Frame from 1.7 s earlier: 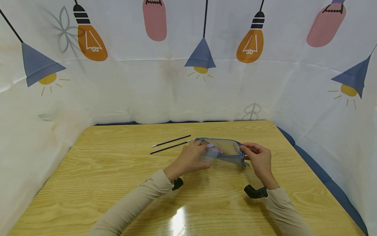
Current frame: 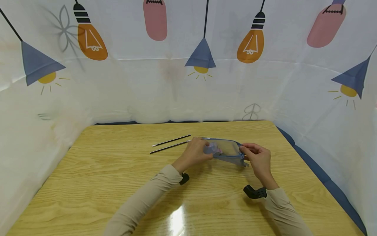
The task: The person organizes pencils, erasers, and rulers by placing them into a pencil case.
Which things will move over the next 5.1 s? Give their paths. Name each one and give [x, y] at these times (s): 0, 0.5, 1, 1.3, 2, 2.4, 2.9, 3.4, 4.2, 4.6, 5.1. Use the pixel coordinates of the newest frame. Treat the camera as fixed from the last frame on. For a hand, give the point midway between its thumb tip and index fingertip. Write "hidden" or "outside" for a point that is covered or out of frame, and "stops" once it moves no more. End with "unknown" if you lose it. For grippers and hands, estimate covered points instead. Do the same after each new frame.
translucent purple correction tape: [211, 149] [212, 147] [215, 150] [217, 152] [218, 152] [218, 152] [218, 152] [218, 152] [218, 151] [218, 151] [215, 149]
left hand: [212, 152] [213, 151] [215, 154] [217, 155] [218, 156] [218, 156] [218, 156] [217, 156] [217, 152] [212, 152] [204, 152]

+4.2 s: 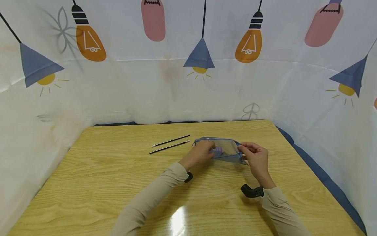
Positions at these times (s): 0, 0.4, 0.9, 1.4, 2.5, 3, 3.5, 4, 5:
left hand: [216, 152] [212, 151] [204, 152] [193, 152] [181, 151] [176, 151] [172, 149] [172, 148] [169, 149]
right hand: [242, 146] [241, 145] [240, 144] [240, 143] [245, 142] stops

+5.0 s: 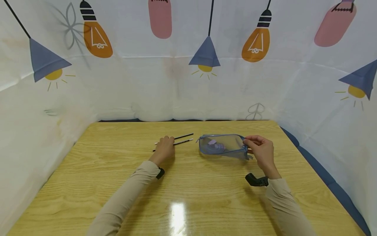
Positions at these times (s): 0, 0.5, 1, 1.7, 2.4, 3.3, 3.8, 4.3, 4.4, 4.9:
black pencil with white eraser: [174, 145] [174, 145] [174, 146] [174, 147] [172, 145] [178, 140] [181, 138] [184, 137] [184, 137] [184, 133]
left hand: [172, 147] [172, 148] [176, 147] [176, 148] [176, 146] [175, 144] [181, 142] [186, 139] [186, 138] [186, 133]
right hand: [248, 141] [247, 140] [245, 140] [244, 140] stops

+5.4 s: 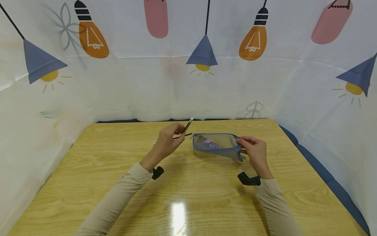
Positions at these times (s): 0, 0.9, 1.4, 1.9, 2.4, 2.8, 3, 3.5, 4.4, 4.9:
black pencil with white eraser: [183, 132] [191, 134] [195, 139] [198, 141] [199, 143] [201, 146] [202, 146] [202, 143] [204, 143] [206, 143]
left hand: [185, 132] [192, 136] [197, 141] [200, 144] [202, 148] [203, 150] [204, 150] [206, 149] [208, 147] [211, 147]

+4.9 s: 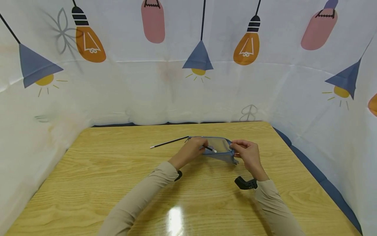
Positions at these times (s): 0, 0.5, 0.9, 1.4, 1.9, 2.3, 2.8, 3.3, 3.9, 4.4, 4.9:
black pencil with white eraser: [203, 146] [206, 146] [208, 147] [210, 146] [211, 148] [212, 152] [213, 152] [213, 152] [212, 152] stops
left hand: [208, 149] [210, 149] [211, 149] [213, 149] [214, 151] [216, 154] [216, 154] [216, 152] [214, 149] [209, 150] [203, 149]

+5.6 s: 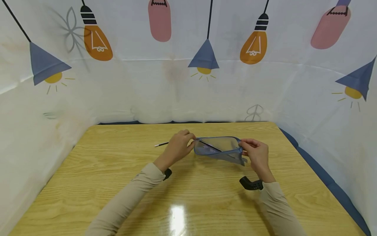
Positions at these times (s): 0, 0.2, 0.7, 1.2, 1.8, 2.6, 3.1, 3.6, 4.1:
black pencil with white eraser: [167, 143] [167, 143] [167, 143] [167, 143] [167, 143] [177, 138] [178, 139] [180, 140] [179, 142]
left hand: [196, 142] [193, 141] [183, 140] [178, 139] [179, 139] [177, 141] [178, 141] [179, 144] [177, 145]

